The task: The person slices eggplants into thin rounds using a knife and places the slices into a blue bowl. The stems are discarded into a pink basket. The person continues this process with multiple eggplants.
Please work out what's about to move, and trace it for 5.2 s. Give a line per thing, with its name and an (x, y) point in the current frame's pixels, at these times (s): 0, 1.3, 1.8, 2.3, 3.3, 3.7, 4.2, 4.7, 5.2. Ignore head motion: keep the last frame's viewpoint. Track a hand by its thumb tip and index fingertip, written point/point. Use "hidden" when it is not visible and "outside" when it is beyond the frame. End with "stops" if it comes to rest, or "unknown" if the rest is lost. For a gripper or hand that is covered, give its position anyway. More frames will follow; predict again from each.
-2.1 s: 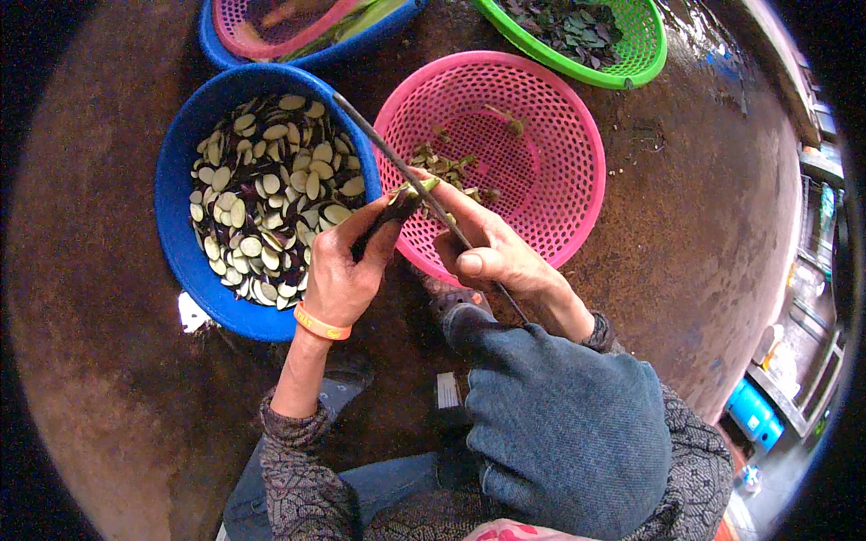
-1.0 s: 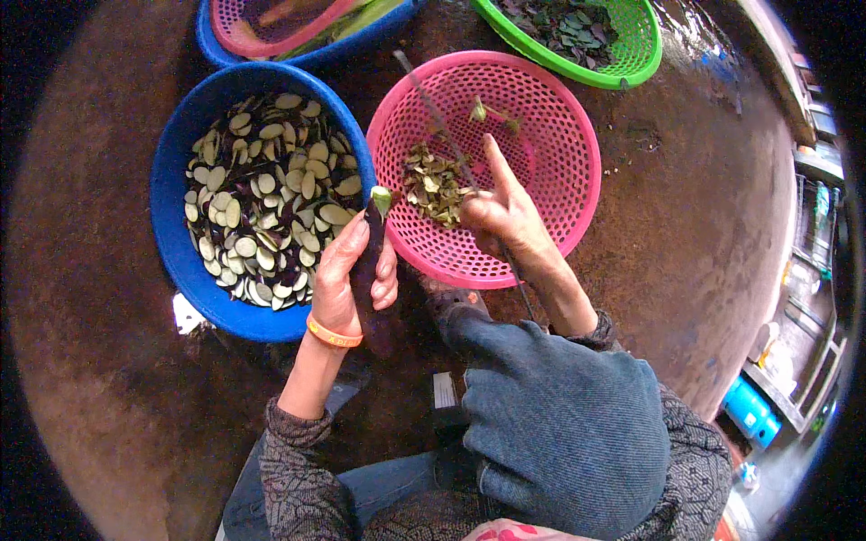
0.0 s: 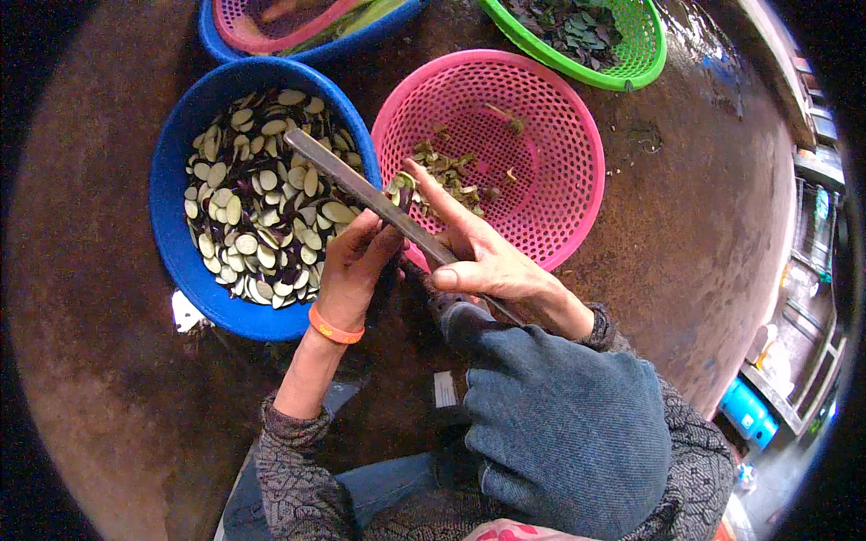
large dark cleaver knife: (386, 211) (433, 170) (338, 266) (295, 268) (288, 273) (295, 252) (294, 290) (289, 272) (298, 262)
long purple eggplant: (386, 250) (361, 245) (343, 297) (319, 324) (308, 322) (323, 327) (312, 321) (307, 315) (328, 330)
left hand: (395, 231)/(395, 204) (374, 237)/(358, 195) (302, 247)/(318, 209) (290, 292)/(318, 274) (270, 288)/(291, 260) (294, 293)/(317, 273) (271, 284)/(293, 252) (270, 279)/(292, 262) (292, 291)/(324, 283)
right hand: (437, 282)/(414, 171) (450, 235)/(438, 153) (375, 323)/(358, 183) (311, 310)/(303, 236) (302, 316)/(301, 212) (303, 297)/(296, 224) (313, 332)/(293, 218) (312, 320)/(298, 215) (310, 304)/(303, 240)

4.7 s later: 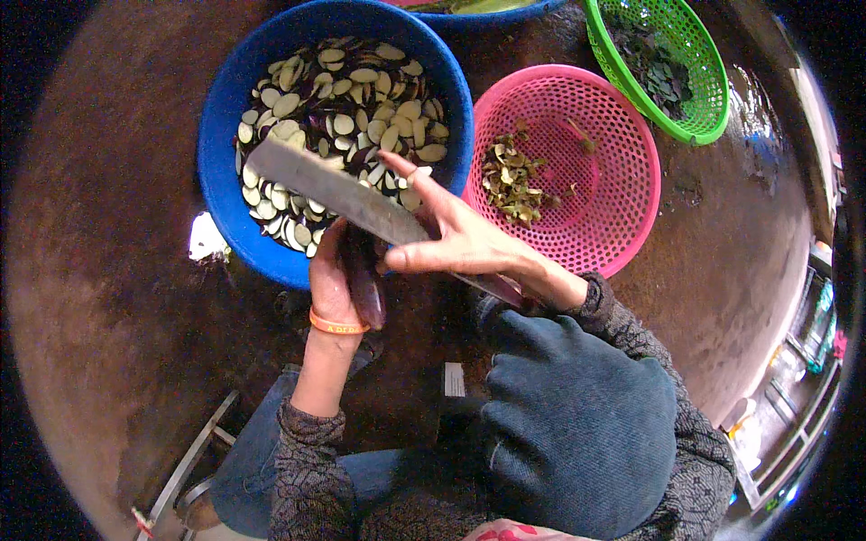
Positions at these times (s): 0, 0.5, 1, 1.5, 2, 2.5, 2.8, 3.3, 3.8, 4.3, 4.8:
large dark cleaver knife: (368, 211) (373, 205) (369, 236) (375, 201) (368, 240) (385, 191) (363, 248) (378, 204) (381, 202) (374, 226) (382, 196)
long purple eggplant: (361, 264) (381, 285) (368, 272) (380, 274) (365, 268) (386, 265) (371, 215) (386, 269) (369, 239) (374, 260) (379, 274)
left hand: (332, 217)/(361, 206) (352, 236)/(390, 236) (334, 225)/(361, 195) (355, 234)/(392, 231) (327, 223)/(360, 198) (356, 232)/(393, 238) (314, 223)/(356, 196) (358, 231)/(395, 240) (342, 218)/(367, 208) (350, 229)/(379, 222) (354, 234)/(391, 246)
right hand: (389, 264)/(385, 160) (380, 250)/(379, 188) (388, 290)/(387, 165) (380, 235)/(388, 197) (392, 290)/(386, 171) (387, 238)/(397, 178) (392, 300)/(385, 171) (385, 247)/(383, 190) (400, 250)/(404, 156) (388, 273)/(382, 191) (383, 223)/(387, 190)

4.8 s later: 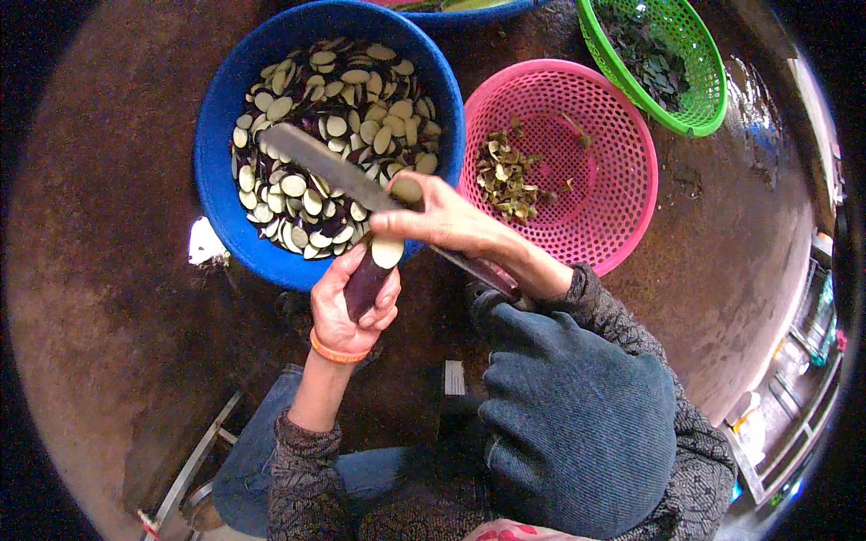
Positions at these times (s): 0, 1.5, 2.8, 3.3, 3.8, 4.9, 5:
large dark cleaver knife: (372, 197) (362, 244) (361, 242) (352, 263) (360, 243) (415, 172) (430, 160)
long purple eggplant: (371, 276) (366, 214) (377, 216) (363, 217) (374, 218) hidden hidden
left hand: (345, 236)/(381, 247) (337, 221)/(356, 207) (348, 220)/(362, 216) (334, 199)/(373, 182) (335, 211)/(364, 191) (357, 157)/(357, 145) (367, 144)/(368, 134)
right hand: (372, 224)/(378, 191) (382, 291)/(370, 184) (377, 282)/(376, 192) (383, 312)/(370, 185) (375, 294)/(368, 186) (453, 162)/(391, 183) (473, 142)/(419, 184)

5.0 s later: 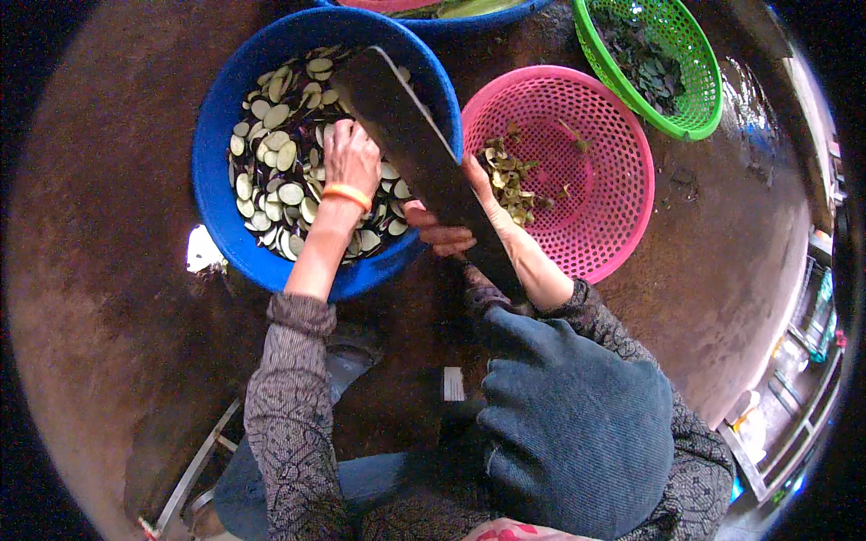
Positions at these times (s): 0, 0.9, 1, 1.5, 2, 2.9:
large dark cleaver knife: (426, 169) (385, 182) (383, 189) (382, 193) (393, 209) (382, 196)
small eggplant chunk: hidden (359, 181) (359, 180) (368, 189) (371, 191) (397, 204)
left hand: (363, 151)/(364, 141) (364, 196)/(358, 166) (368, 199)/(360, 166) (375, 192)/(374, 165) (367, 191)/(375, 181) (394, 214)/(405, 195)
right hand: (468, 151)/(415, 193) (432, 238)/(376, 174) (424, 245)/(373, 177) (408, 254)/(372, 183) (407, 254)/(380, 163) (395, 224)/(393, 189)

